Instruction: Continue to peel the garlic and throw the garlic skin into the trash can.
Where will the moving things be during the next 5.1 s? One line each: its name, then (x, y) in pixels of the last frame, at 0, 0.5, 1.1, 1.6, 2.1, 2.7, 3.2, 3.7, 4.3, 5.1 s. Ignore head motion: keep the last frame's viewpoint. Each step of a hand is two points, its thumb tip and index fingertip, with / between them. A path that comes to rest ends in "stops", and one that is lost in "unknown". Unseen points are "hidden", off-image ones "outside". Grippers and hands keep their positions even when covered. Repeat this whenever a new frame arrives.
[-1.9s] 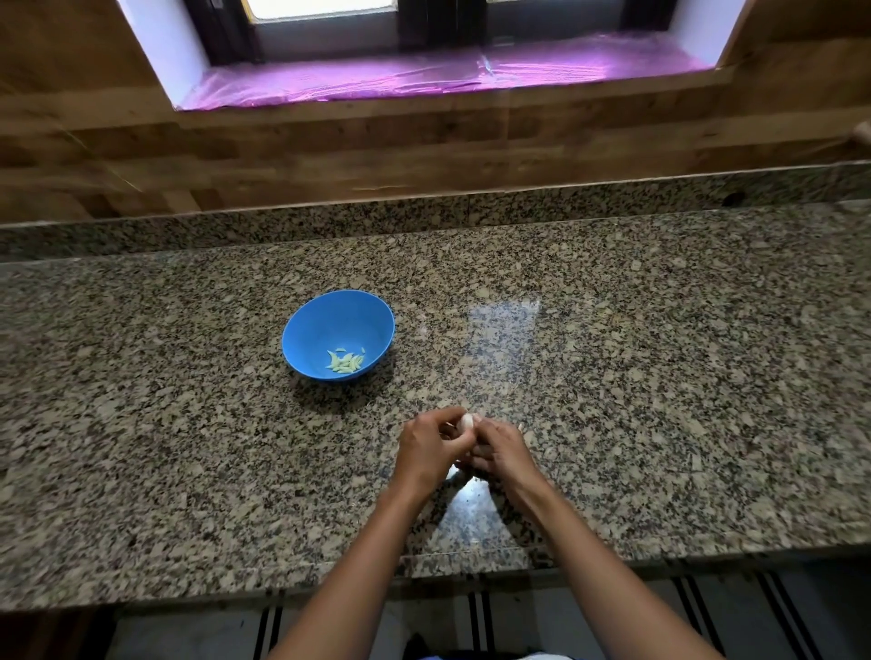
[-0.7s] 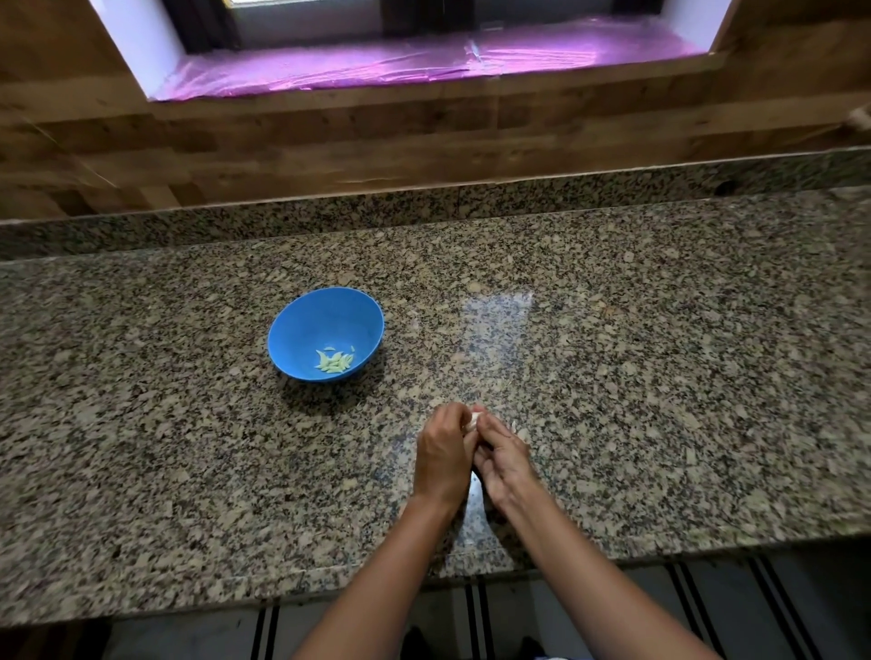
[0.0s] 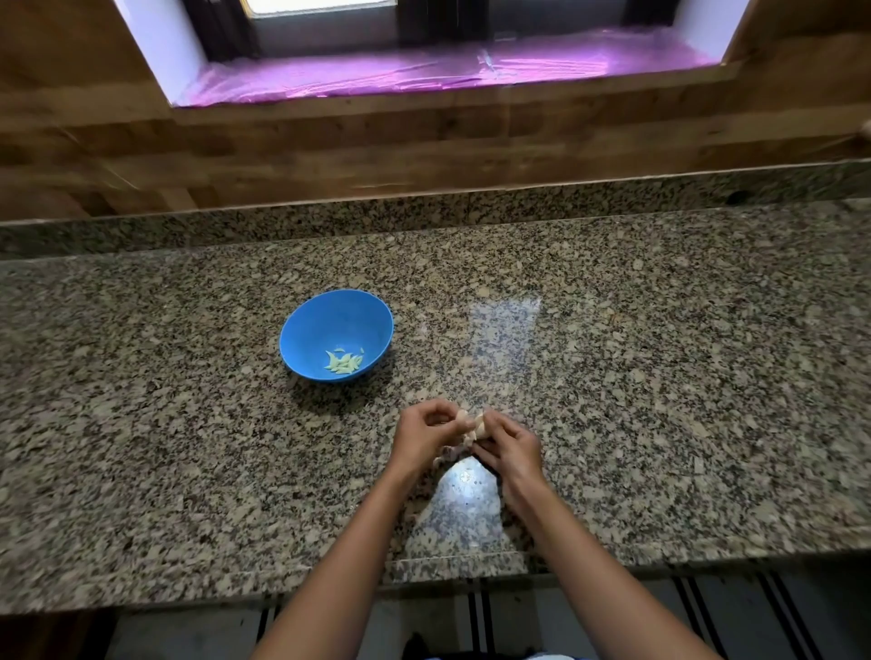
garlic bulb: (479, 427) (494, 428) (514, 428) stops
small garlic clove: (463, 416) hidden hidden (434, 437) (436, 432) (438, 426) (437, 436) stops
left hand: (475, 426)/(464, 420) (466, 430)/(466, 422) (417, 423)/(420, 425) (438, 436)/(434, 425) (433, 429)/(435, 429) (435, 424)/(436, 444) (436, 434)/(443, 424) (436, 430)/(442, 422) (441, 434)/(441, 422) (433, 444)/(432, 424)
right hand: (483, 415)/(483, 408) (482, 416)/(488, 388) (443, 463)/(452, 421) (445, 459)/(453, 416) (453, 441)/(451, 409) (444, 424)/(438, 426) (437, 436)/(437, 454) (446, 434)/(436, 439) (451, 431)/(446, 442) (456, 424)/(446, 421)

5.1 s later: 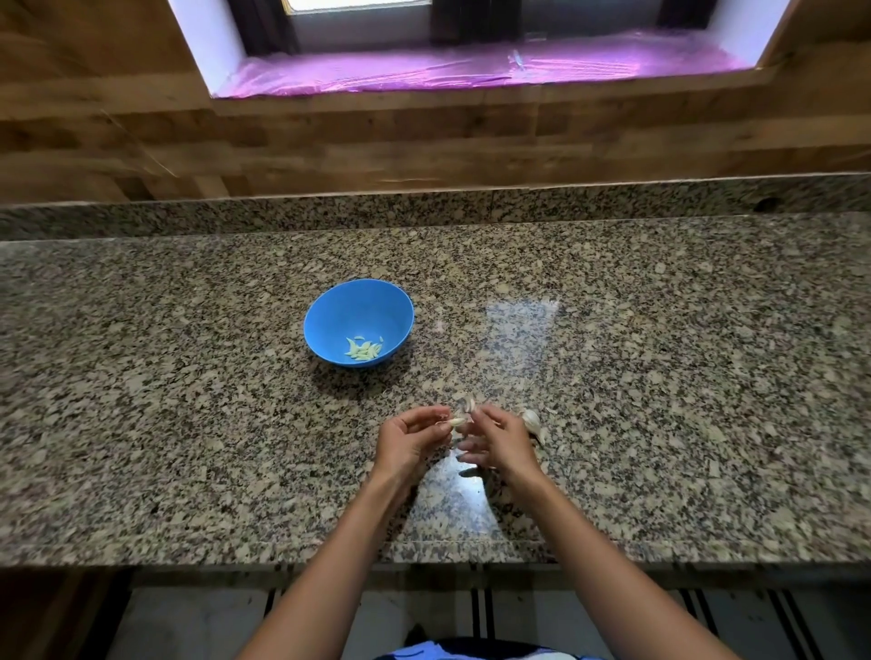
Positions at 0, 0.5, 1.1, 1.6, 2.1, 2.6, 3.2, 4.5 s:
small garlic clove: (457, 422) (454, 426) (458, 420) (452, 420) (443, 420) (438, 433) (457, 430) (371, 420)
left hand: (448, 432)/(448, 412) (451, 427)/(452, 416) (450, 419)/(453, 423) (448, 421)/(455, 428) (439, 409)/(445, 432) (437, 435)/(437, 432) (457, 435)/(452, 419) (483, 421)/(471, 388)
right hand: (471, 414)/(462, 411) (461, 429)/(459, 422) (461, 428)/(458, 429) (459, 415)/(453, 411) (462, 429)/(457, 423) (470, 432)/(465, 429) (462, 429)/(457, 434) (526, 445)/(528, 437)

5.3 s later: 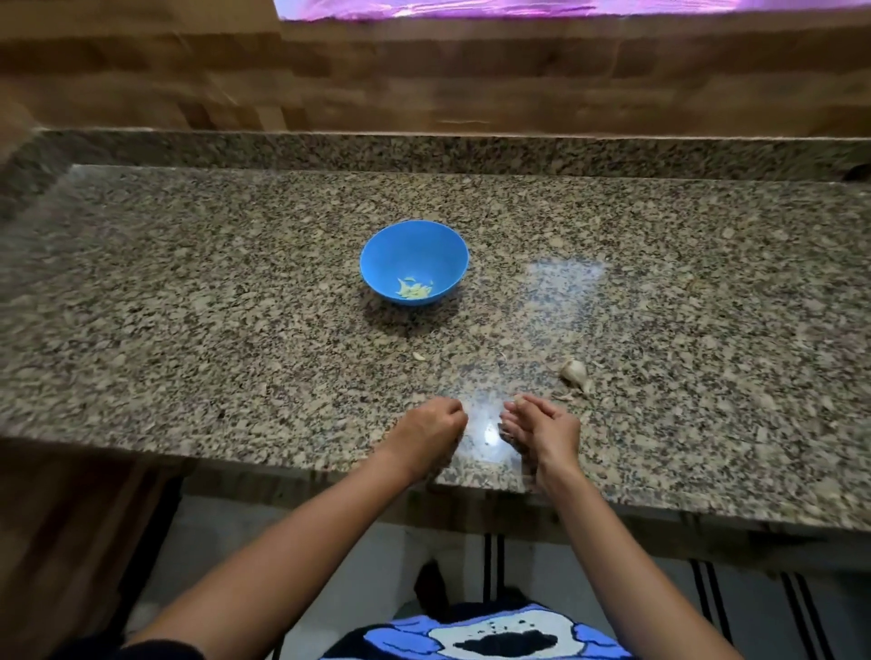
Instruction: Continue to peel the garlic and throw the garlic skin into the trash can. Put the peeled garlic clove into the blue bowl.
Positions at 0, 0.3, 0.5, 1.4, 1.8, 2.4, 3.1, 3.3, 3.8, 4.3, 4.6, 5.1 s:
bunch of garlic skins: hidden hidden (580, 433) (656, 429) (617, 429) (572, 421) (541, 421) (447, 467) (172, 601) outside outside outside
left hand: (453, 431)/(460, 428) (554, 418)/(570, 414) (571, 421)/(600, 413) (621, 381)/(632, 372) (524, 426)/(551, 414) (577, 414)/(585, 406) (465, 448)/(478, 436) (419, 425)/(428, 423) outside outside outside outside
right hand: (515, 402)/(512, 396) (552, 403)/(542, 403) (571, 404)/(573, 405) (663, 406)/(666, 407) (626, 403)/(623, 405) (573, 384)/(551, 381) (539, 387)/(547, 405) (495, 389)/(507, 410) (154, 577)/(152, 594) outside outside outside

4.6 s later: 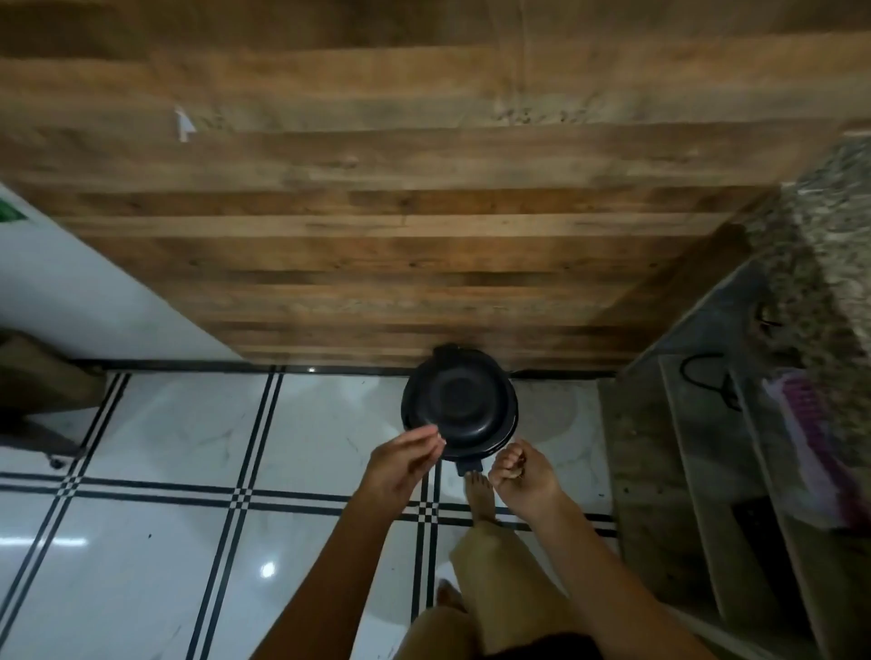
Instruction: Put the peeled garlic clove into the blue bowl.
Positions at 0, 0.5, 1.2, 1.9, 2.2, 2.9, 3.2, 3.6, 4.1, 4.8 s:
bunch of garlic skins: (517, 464) (487, 428) hidden hidden hidden hidden hidden hidden hidden hidden
left hand: (435, 441)/(437, 427) (447, 431)/(449, 424) (429, 400)/(437, 397) outside outside unknown
right hand: (508, 441)/(517, 452) (499, 409)/(482, 415) (479, 385)/(478, 382) outside unknown

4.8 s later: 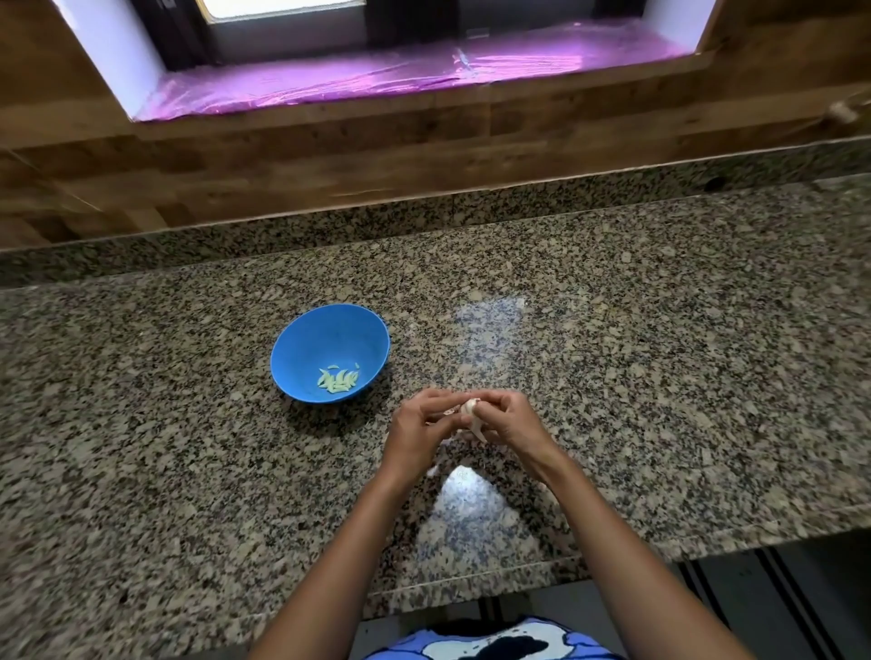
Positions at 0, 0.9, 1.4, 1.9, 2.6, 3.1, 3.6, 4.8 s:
garlic bulb: (471, 411) (462, 425) (474, 420) (469, 408) (498, 414) (520, 419) stops
left hand: (470, 414)/(472, 390) (461, 425)/(464, 404) (475, 430)/(475, 410) (476, 409)/(473, 406) (425, 422)/(417, 416) (450, 419)/(445, 403) (426, 432)/(425, 435) (430, 416)/(431, 443)
right hand: (467, 409)/(458, 404) (468, 409)/(448, 418) (475, 415)/(460, 403) (529, 399)/(457, 394) (504, 415)/(506, 375) (445, 451)/(466, 408) (440, 455)/(465, 404) (442, 415)/(442, 428)

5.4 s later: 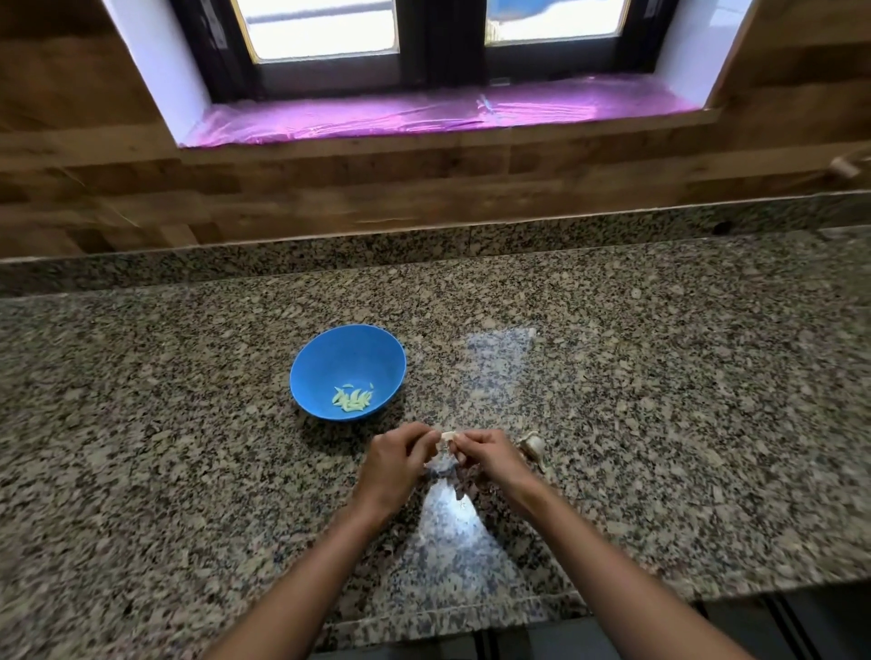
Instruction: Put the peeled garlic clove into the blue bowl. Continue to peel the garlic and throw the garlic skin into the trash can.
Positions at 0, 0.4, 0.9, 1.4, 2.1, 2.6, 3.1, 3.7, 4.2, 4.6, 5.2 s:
curved garlic clove: (449, 435) (448, 437) (444, 460) (445, 462) (437, 456) (443, 438) (447, 459) (392, 448) (337, 460) stops
left hand: (438, 433)/(438, 442) (431, 428)/(427, 451) (428, 452)/(434, 462) (431, 456)/(431, 476) (420, 446)/(425, 470) (415, 457)/(424, 478) (439, 460)/(444, 444) (387, 453)/(379, 438) (416, 463)/(400, 430) (493, 512)/(496, 484) (319, 596)/(343, 571)
right hand: (452, 435)/(447, 454) (453, 433)/(447, 451) (458, 466)/(453, 469) (442, 457)/(438, 468) (431, 457)/(431, 464) (443, 441)/(436, 447) (445, 464)/(437, 472) (464, 460)/(464, 470) (496, 471)/(491, 445) (527, 458)/(513, 452) (436, 489)/(424, 487)

